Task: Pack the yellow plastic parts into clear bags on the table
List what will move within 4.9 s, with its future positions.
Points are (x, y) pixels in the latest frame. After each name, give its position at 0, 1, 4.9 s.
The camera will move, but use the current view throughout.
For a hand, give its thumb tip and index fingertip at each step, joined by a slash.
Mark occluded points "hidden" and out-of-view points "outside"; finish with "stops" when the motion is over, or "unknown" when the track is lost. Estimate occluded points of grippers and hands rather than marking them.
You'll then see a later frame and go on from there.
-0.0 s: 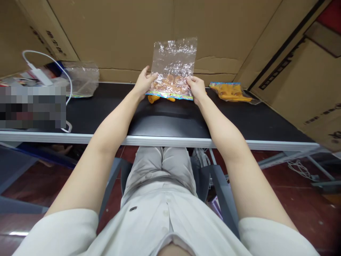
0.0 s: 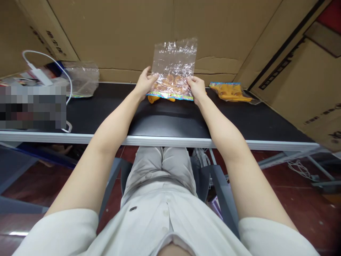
clear plastic bag with colorful header: (173, 69) (176, 59) (82, 80)
left hand: (162, 70)/(152, 65) (182, 102)/(188, 82) (170, 102)/(173, 98)
right hand: (182, 70)/(186, 82) (184, 64)/(182, 74) unknown

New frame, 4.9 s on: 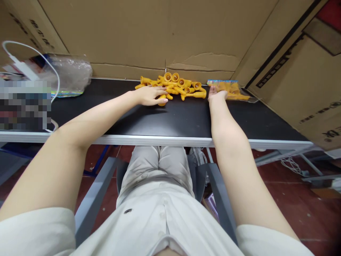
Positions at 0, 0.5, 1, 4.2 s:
clear plastic bag with colorful header: hidden hidden (215, 51) (170, 64)
left hand: (166, 99)/(169, 95) (155, 93)/(159, 86) (168, 68)/(170, 78) (140, 49)/(147, 49)

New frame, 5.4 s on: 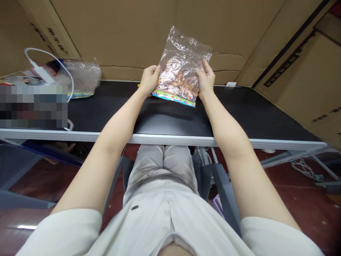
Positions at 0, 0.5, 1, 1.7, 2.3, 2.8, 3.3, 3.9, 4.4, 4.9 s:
clear plastic bag with colorful header: (181, 69) (172, 55) (166, 44) (155, 28) (90, 71) (86, 72) (82, 74) (81, 76) stops
left hand: (166, 59)/(159, 74) (152, 54)/(151, 68) (147, 60)/(145, 63) (154, 71)/(163, 54) (109, 92)/(105, 82) unknown

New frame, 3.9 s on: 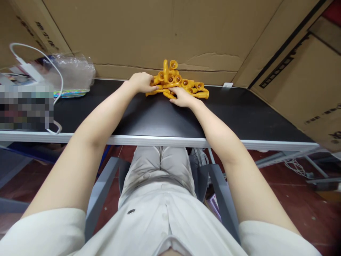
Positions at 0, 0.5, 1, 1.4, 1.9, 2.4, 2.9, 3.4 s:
yellow T-handle corkscrew: hidden hidden (163, 70) (161, 66) (160, 80) (156, 80) (159, 79) (162, 89)
yellow corkscrew sleeve: hidden hidden (173, 74) (176, 73) (173, 78) (168, 83) (171, 78) (175, 77)
left hand: (156, 88)/(152, 85) (151, 81)/(151, 75) (165, 79)/(172, 75) (165, 77)/(172, 64) (162, 87)/(162, 83) (160, 86)/(160, 80) (167, 83)/(163, 80) (168, 93)/(167, 98)
right hand: (167, 100)/(164, 91) (167, 97)/(166, 94) (175, 83)/(171, 69) (175, 79)/(172, 72) (176, 77)/(169, 78) (172, 88)/(166, 80) (176, 73)/(169, 77) (175, 73)/(168, 76)

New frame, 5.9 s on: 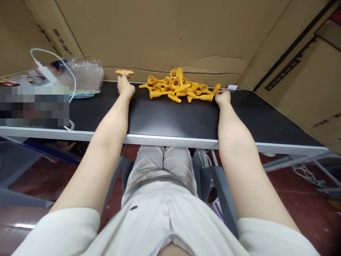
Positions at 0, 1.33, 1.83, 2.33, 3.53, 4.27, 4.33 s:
yellow T-handle corkscrew: (124, 73) (112, 82) stops
yellow corkscrew sleeve: (217, 88) (211, 84) stops
yellow T-handle corkscrew: hidden hidden hidden hidden (188, 36) (158, 69) (158, 68)
yellow corkscrew sleeve: hidden hidden hidden hidden (198, 54) (174, 74) (174, 74)
left hand: (139, 86)/(132, 79) (118, 92)/(116, 90) unknown
right hand: (216, 95)/(213, 93) (209, 96)/(208, 92) (208, 95)/(207, 92) (213, 86)/(209, 85) (192, 62)/(193, 50) (174, 80)/(169, 72) (174, 78)/(169, 72)

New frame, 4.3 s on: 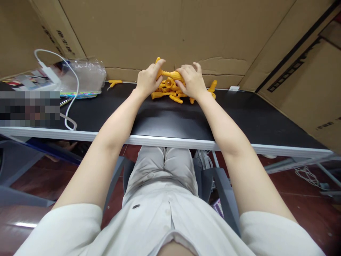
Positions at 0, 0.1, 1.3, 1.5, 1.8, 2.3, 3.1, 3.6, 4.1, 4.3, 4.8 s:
yellow T-handle corkscrew: (160, 70) (160, 69) (162, 77) (162, 77) (163, 79) (164, 79) (156, 83) (142, 71) (123, 70) (122, 71) (120, 75)
yellow corkscrew sleeve: (176, 75) (176, 75) (175, 78) (176, 77) (177, 78) (176, 79) (189, 76) (224, 86) stops
left hand: (162, 78)/(165, 61) (163, 79)/(165, 62) (163, 84)/(165, 74) (164, 82)/(165, 75) (164, 83)/(165, 78) (165, 85)/(166, 80) (158, 95)/(161, 90) (146, 81)/(146, 73) (147, 85)/(137, 70) (145, 85)/(133, 72) (140, 89)/(130, 79)
right hand: (176, 81)/(171, 73) (176, 79)/(172, 73) (176, 81)/(172, 78) (179, 79)/(174, 75) (179, 81)/(175, 76) (179, 80)/(176, 77) (190, 78)/(186, 70) (222, 86)/(224, 84) unknown

